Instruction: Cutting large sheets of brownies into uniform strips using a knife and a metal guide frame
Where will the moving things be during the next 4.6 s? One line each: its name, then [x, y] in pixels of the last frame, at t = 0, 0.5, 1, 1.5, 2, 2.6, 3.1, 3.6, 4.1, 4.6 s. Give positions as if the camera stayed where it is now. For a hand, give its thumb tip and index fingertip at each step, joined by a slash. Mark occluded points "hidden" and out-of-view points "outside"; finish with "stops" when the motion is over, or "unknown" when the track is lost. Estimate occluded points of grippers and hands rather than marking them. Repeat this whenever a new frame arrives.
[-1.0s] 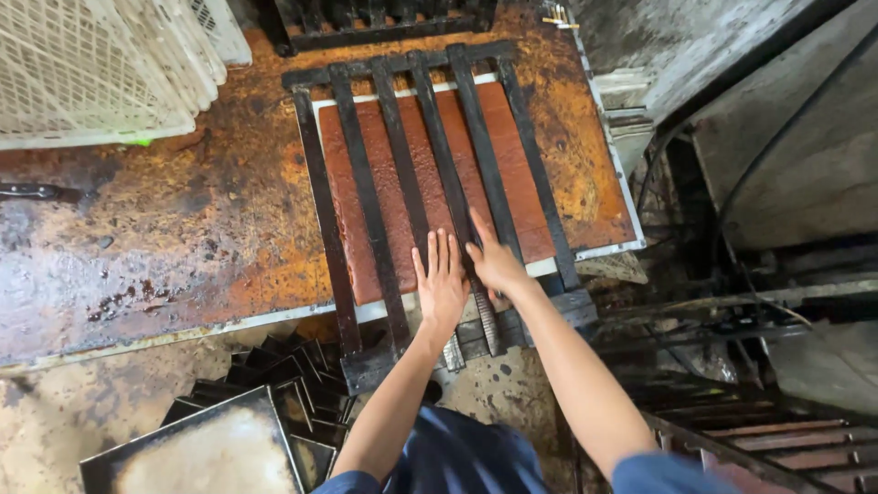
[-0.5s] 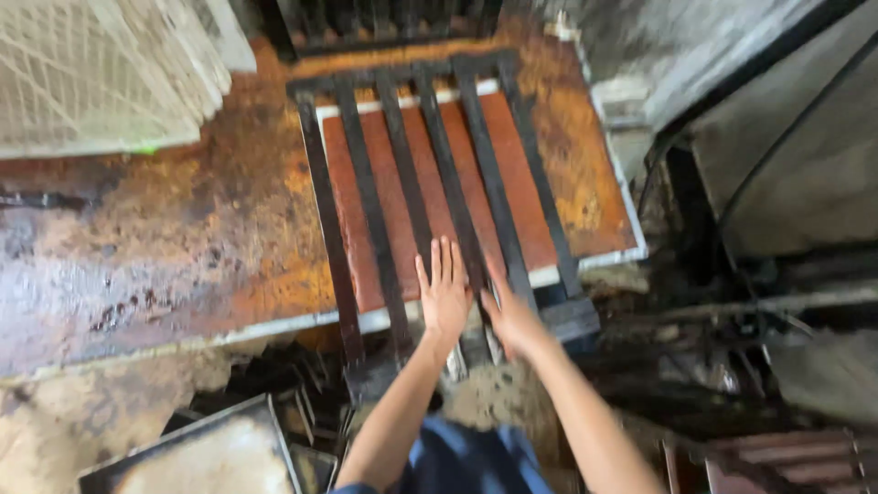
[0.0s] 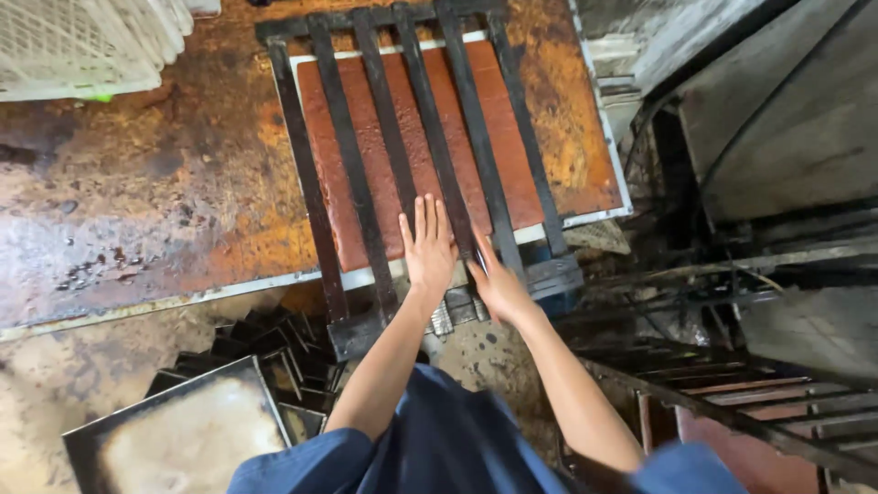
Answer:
dark-handled cutting knife: [481, 261] [492, 297] [499, 326] [439, 187] [383, 91] [395, 109] [396, 117] [405, 136] [414, 164] [421, 220]
left hand: [454, 245]/[439, 203] [454, 245]/[438, 203] [419, 258]/[414, 217] [409, 256]/[398, 210] [408, 260]/[394, 210] [408, 257]/[395, 209] [410, 263]/[396, 211] [409, 260]/[398, 211] [409, 257]/[397, 211] [404, 247]/[397, 209]
right hand: [464, 264]/[469, 221] [478, 315]/[476, 266] [496, 361]/[500, 308] [427, 206]/[438, 188] [373, 92]/[376, 65] [382, 93]/[409, 106] [382, 108]/[405, 126] [394, 129]/[408, 148] [407, 153]/[422, 160] [406, 210]/[424, 219]

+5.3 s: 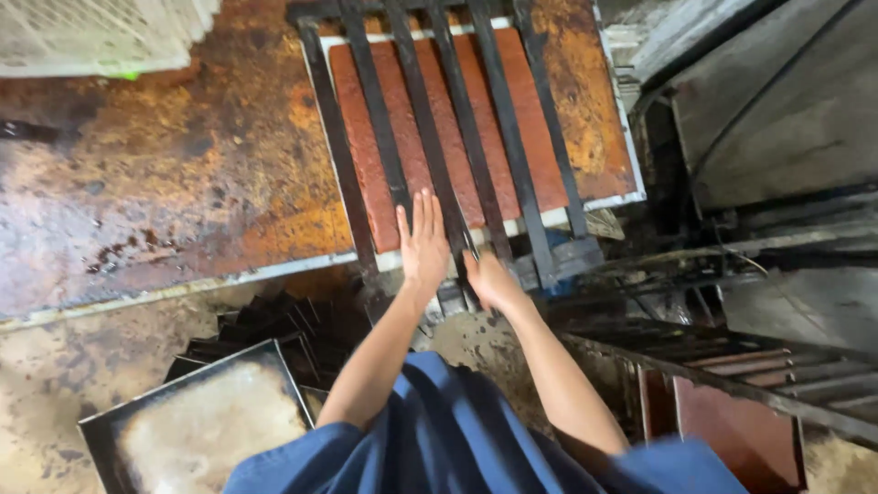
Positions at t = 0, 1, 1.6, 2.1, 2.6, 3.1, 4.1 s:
dark-handled cutting knife: [472, 252] [455, 197] [383, 101] [388, 125] [398, 149] [408, 183] [430, 271]
left hand: [441, 238]/[437, 199] [398, 270]/[395, 217] [402, 260]/[393, 210] [402, 259]/[393, 211] [402, 259]/[392, 210] stops
right hand: [462, 257]/[471, 282] [444, 218]/[459, 217] [369, 85]/[389, 103] [379, 117]/[398, 131] [388, 143]/[402, 159] [398, 175]/[414, 190] [420, 271]/[433, 295]

